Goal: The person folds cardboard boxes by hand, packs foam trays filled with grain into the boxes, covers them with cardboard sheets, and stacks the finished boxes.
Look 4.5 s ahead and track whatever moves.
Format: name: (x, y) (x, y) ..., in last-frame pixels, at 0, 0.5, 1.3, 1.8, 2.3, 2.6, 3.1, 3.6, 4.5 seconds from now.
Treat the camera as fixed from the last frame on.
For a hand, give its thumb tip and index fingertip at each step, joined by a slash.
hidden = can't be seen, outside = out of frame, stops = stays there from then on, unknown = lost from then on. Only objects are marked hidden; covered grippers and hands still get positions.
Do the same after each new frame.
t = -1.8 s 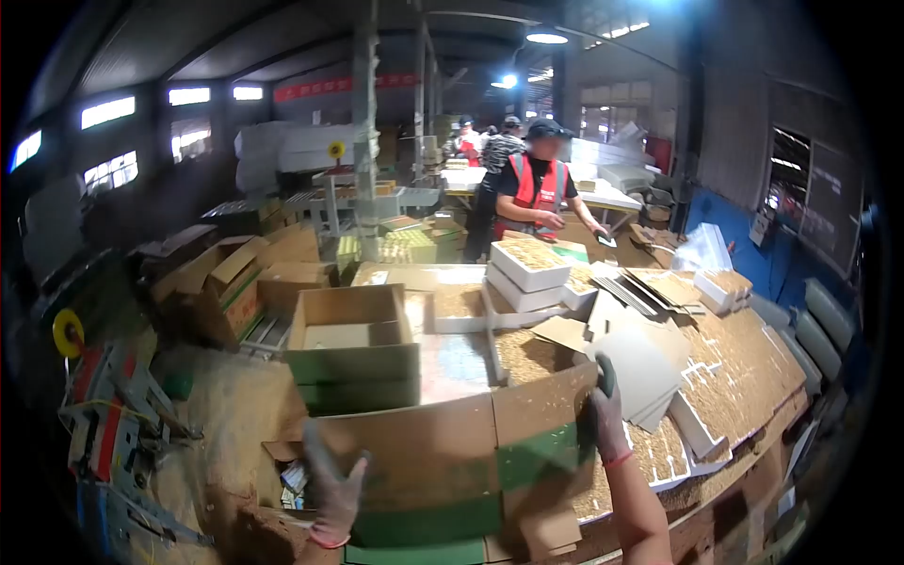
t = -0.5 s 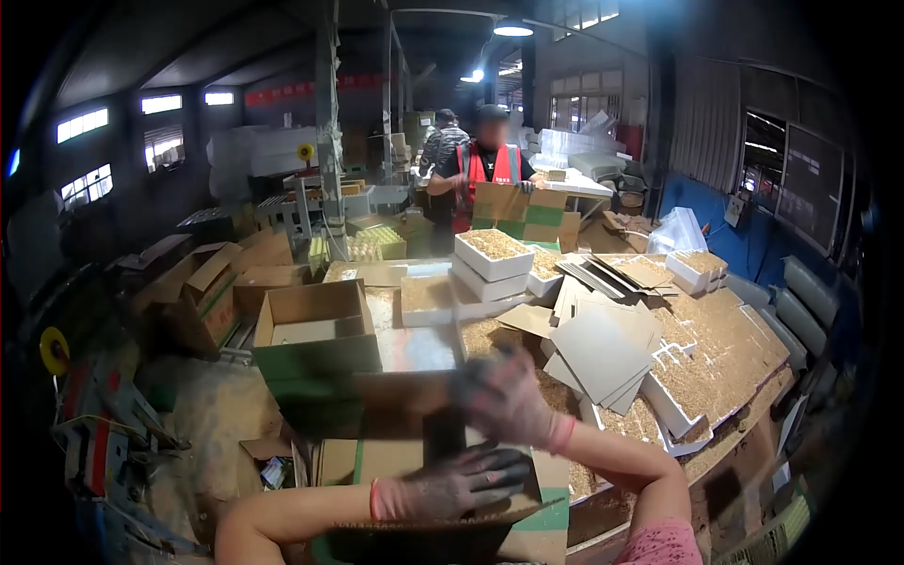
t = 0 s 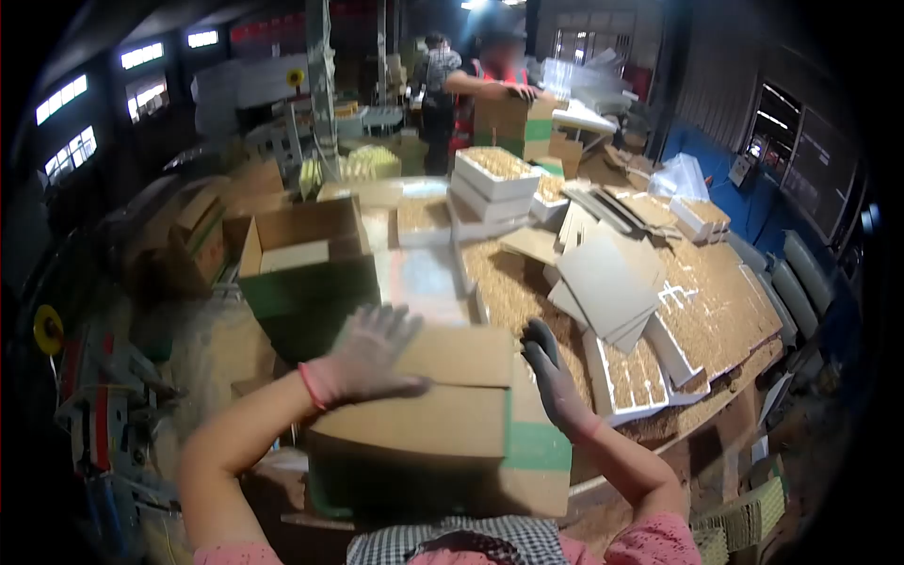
green and brown cardboard box: (410, 424) (448, 393) (425, 418) (426, 420) (425, 444) (446, 410) (437, 405) stops
white foam tray of grain: (629, 379) (629, 379) (641, 372) (624, 395) (538, 371) (429, 399) (429, 414) stops
grey cardboard sheet: (607, 285) (607, 285) (607, 285) (607, 285) (607, 285) (607, 285) (581, 319) (681, 245) (524, 192)
left hand: (420, 385)/(415, 314) (332, 408)/(325, 377) (353, 392)/(352, 352) (352, 380)/(353, 368) (403, 367)/(423, 331) (366, 373)/(381, 333) (269, 358)/(267, 343) (232, 395)/(234, 392) (262, 406)/(253, 400)
right hand: (529, 352)/(524, 333) (371, 446)/(384, 383) (637, 400)/(655, 410) (649, 430)/(640, 423) (638, 375)/(634, 325) (504, 422)/(500, 403) (601, 331)/(628, 306) (679, 275)/(683, 254) (569, 271)/(553, 241)

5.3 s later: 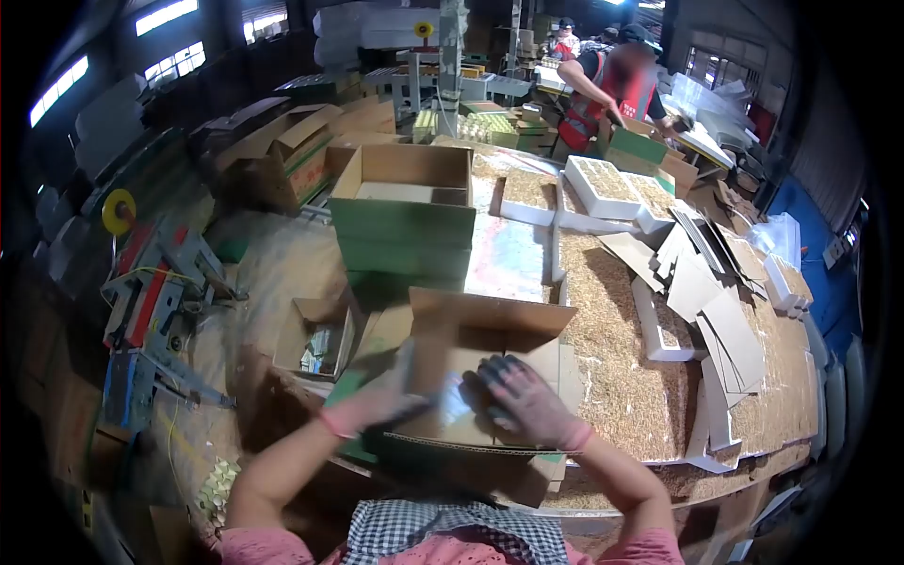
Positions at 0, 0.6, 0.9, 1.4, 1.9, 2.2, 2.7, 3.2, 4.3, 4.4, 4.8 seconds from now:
green and brown cardboard box: (480, 381) (589, 244) (490, 146) (409, 167) stops
green and brown cardboard box: (388, 381) (388, 381) (388, 381) (388, 381) (525, 334) (510, 368) (533, 374) (500, 409) (423, 378) (406, 378) (436, 381)
white foam tray of grain: hidden hidden hidden hidden (646, 408) (646, 408) (646, 408) (646, 408) (603, 412) (597, 411) (609, 412)
grey cardboard sheet: (487, 388) (593, 259) (504, 149) hidden hidden hidden hidden hidden hidden hidden hidden
small blue printed card: (453, 400) (573, 267) (500, 155) hidden hidden hidden hidden hidden hidden hidden hidden
left hand: (418, 397)/(407, 341) (377, 263)/(353, 217) (362, 231)/(346, 193) (357, 279)/(347, 266) (390, 316)/(340, 255) (434, 322)/(449, 277) (528, 388)/(563, 342) (526, 409)/(560, 340) (335, 333)/(330, 318) (320, 326)/(316, 314) (338, 337)/(347, 298)
right hand: (516, 405)/(517, 363) (662, 287)/(655, 275) (557, 177)/(540, 174) (581, 293)/(597, 287) (659, 330)/(682, 283) (567, 356)/(602, 297) (516, 372)/(524, 355) (572, 339)/(583, 307) (603, 450)/(620, 464) (591, 448)/(608, 464) (615, 452)/(630, 468)

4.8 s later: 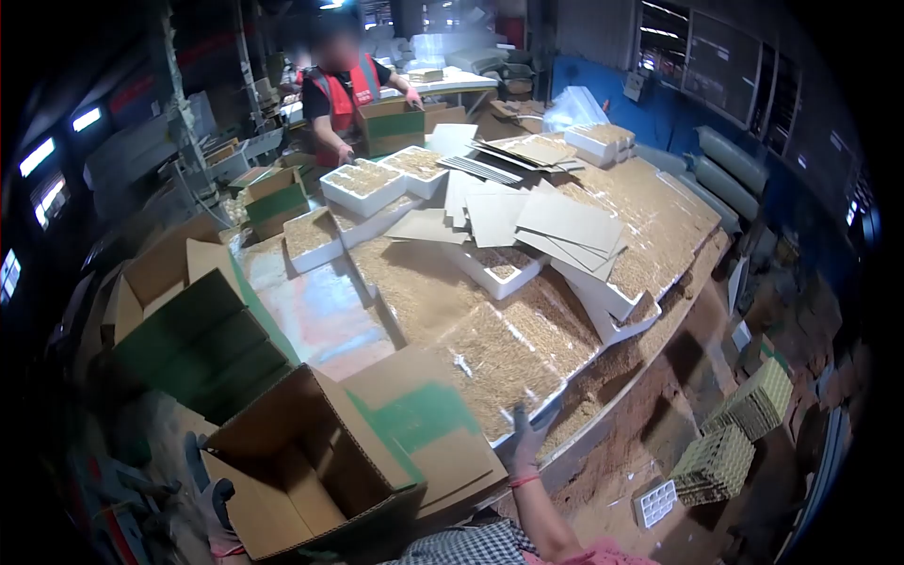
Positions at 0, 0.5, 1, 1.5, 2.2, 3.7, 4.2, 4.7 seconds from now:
green and brown cardboard box: (311, 466) (327, 447) (329, 464) (316, 482) (412, 425) (412, 425) (388, 408) (202, 208)
white foam tray of grain: (494, 370) (481, 280) (338, 429) (328, 441) (354, 468) hidden hidden hidden
grey cardboard sheet: (569, 222) (569, 222) (569, 222) (569, 222) (569, 222) (569, 222) (445, 377) hidden
left hand: (225, 481)/(209, 446) (238, 434)/(238, 397) (247, 440)/(237, 395) (220, 472)/(214, 447) (322, 530)/(313, 520) (314, 462)/(299, 436) (376, 441)/(318, 411) (155, 356)/(131, 348)
right hand: (521, 402)/(554, 396) (564, 317)/(563, 273) (367, 381)/(361, 344) (367, 402)/(367, 388) (503, 454)/(503, 419) (490, 349)/(463, 323) (454, 344)/(447, 337) (267, 202)/(255, 214)

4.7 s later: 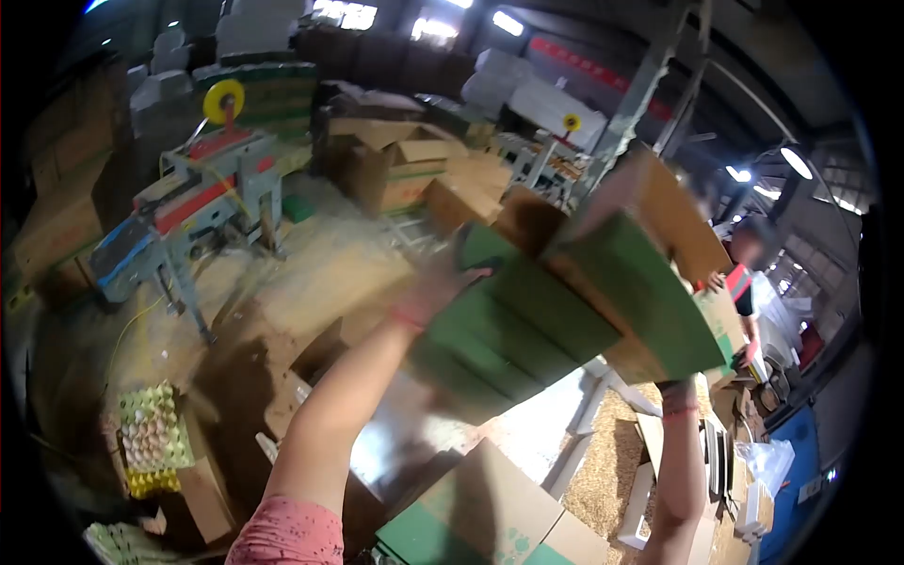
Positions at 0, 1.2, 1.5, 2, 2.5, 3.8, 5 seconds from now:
green and brown cardboard box: (643, 268) (564, 221) stops
green and brown cardboard box: (487, 520) (513, 559) (617, 545) outside outside outside outside
white foam tray of grain: outside outside outside outside hidden outside (559, 541)
left hand: (476, 269)/(464, 229) (537, 497)/(540, 453) (591, 539)/(651, 489) (607, 507)/(619, 464) outside (548, 534)/(562, 489) (593, 521)/(620, 498)
right hand: (666, 328)/(645, 316) (615, 550)/(637, 527) (692, 554)/(712, 527) outside (709, 512)/(745, 489) outside outside

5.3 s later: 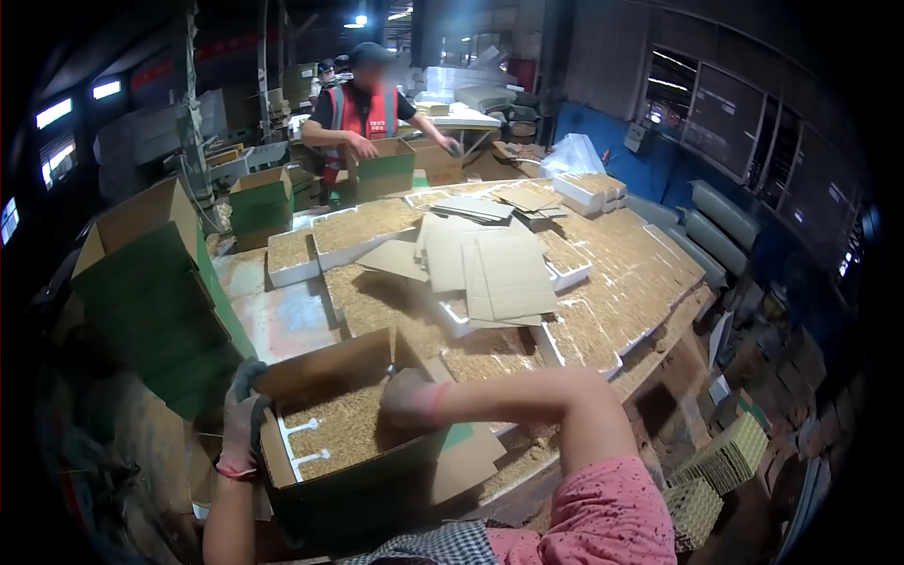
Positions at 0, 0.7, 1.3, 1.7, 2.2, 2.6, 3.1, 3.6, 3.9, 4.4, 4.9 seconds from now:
green and brown cardboard box: (353, 431) (359, 421) (359, 421) (350, 419) (352, 431) (332, 265) (143, 219) (122, 203) stops
green and brown cardboard box: (463, 452) (463, 452) (463, 452) (463, 452) (463, 452) (463, 452) (463, 452) (348, 461) (347, 429) (357, 426) (377, 404)
white foam tray of grain: (343, 428) (369, 435) (369, 435) hidden hidden hidden hidden hidden hidden hidden hidden
grey cardboard sheet: (516, 275) (493, 265) (335, 419) (337, 415) (335, 434) (326, 295) hidden hidden hidden hidden hidden
small blue printed card: hidden hidden (169, 412) (344, 424) (362, 436) (352, 293) hidden hidden hidden hidden hidden
left hand: (252, 394)/(255, 369) (238, 465)/(219, 465) (175, 427)/(166, 416) (310, 442)/(311, 422) (318, 460)/(263, 423) (192, 364)/(177, 336) (95, 302)/(83, 286) (255, 416)/(226, 395) (272, 422)/(233, 393) (297, 461)/(277, 409) (382, 422)/(383, 365)
right hand: (400, 404)/(396, 396) (503, 289)/(505, 272) (393, 451)/(367, 457) (396, 431)/(366, 413) (400, 400)/(400, 370) (421, 276)/(406, 254) (213, 183)/(203, 193) (422, 349)/(445, 333) (438, 335)/(437, 303) (421, 382)/(408, 340) (374, 400)/(370, 385)

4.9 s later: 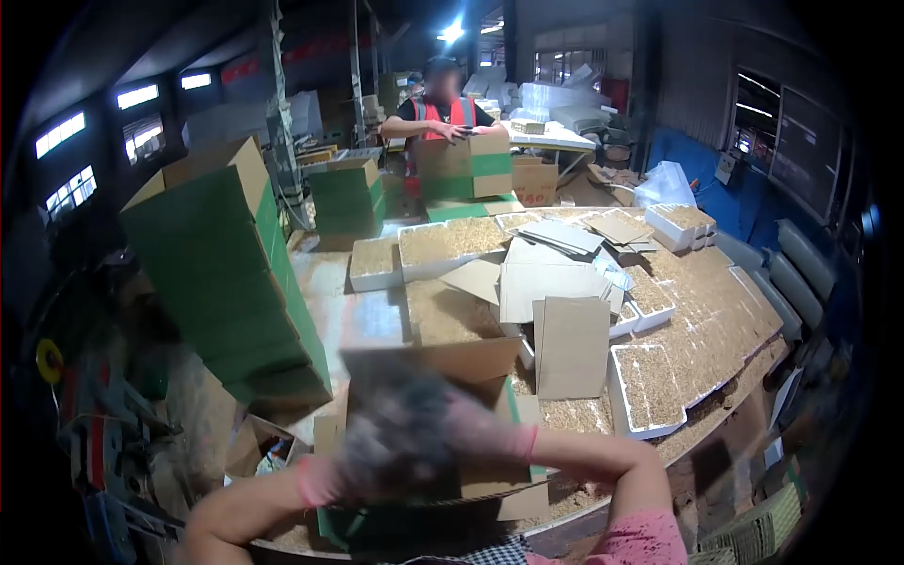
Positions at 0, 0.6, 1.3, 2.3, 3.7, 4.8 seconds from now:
green and brown cardboard box: (431, 431) (384, 439) (402, 465) (399, 450) (393, 445) (393, 445)
white foam tray of grain: (647, 388) (647, 388) (647, 388) (528, 404) (421, 441) hidden
grey cardboard sheet: (573, 347) (573, 347) (573, 347) (573, 347) (610, 339) (391, 458)
left hand: (427, 457)/(439, 404) (390, 431)/(377, 365) (318, 438)/(320, 411) (371, 391)/(387, 363) (280, 448)/(269, 453) (237, 417)/(231, 391)
right hand: (429, 426)/(427, 411) (488, 432)/(491, 410) (565, 424)/(599, 402) (613, 397)/(605, 369) (652, 354)/(654, 349) (438, 476)/(399, 429)

